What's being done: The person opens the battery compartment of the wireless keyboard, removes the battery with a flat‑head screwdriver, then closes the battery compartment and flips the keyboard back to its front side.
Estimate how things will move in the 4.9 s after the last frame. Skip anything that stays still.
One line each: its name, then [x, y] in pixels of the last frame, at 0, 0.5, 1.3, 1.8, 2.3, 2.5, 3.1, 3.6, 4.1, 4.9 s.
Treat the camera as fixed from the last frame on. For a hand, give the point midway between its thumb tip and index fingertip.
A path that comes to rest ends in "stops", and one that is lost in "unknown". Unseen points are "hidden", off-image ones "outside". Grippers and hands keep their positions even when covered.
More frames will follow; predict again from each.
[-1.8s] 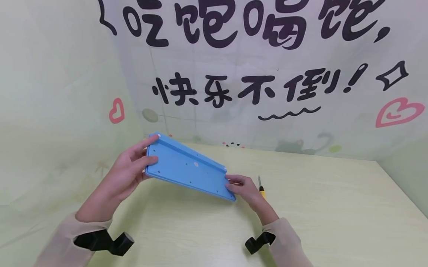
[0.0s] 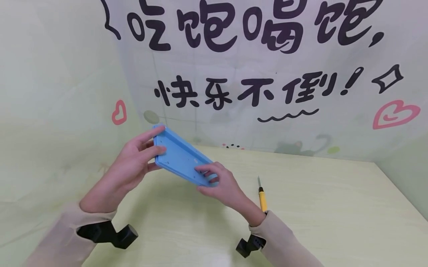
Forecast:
blue wireless keyboard with white keys: [187, 161] [190, 156] [205, 151] [213, 149] [216, 149] [217, 148] [227, 143] [235, 137] stops
left hand: [165, 136] [179, 130] [208, 120] [224, 116] [229, 115] [230, 116] [223, 129] [208, 144] [197, 156] [193, 163]
right hand: [196, 180] [198, 177] [208, 170] [213, 168] [216, 167] [216, 166] [226, 157] [236, 150] [242, 148] [245, 147]

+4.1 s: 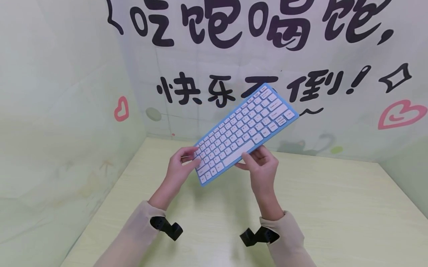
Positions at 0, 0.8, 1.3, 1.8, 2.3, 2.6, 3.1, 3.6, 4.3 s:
blue wireless keyboard with white keys: [242, 135] [240, 137] [235, 141] [229, 147] [219, 153] [213, 155] [211, 165] [208, 171] [203, 185]
left hand: [199, 154] [196, 161] [191, 164] [182, 165] [172, 167] [166, 166] [165, 166] [163, 165] [161, 174]
right hand: [245, 147] [249, 146] [251, 145] [262, 144] [266, 147] [262, 149] [257, 154] [252, 167] [246, 189]

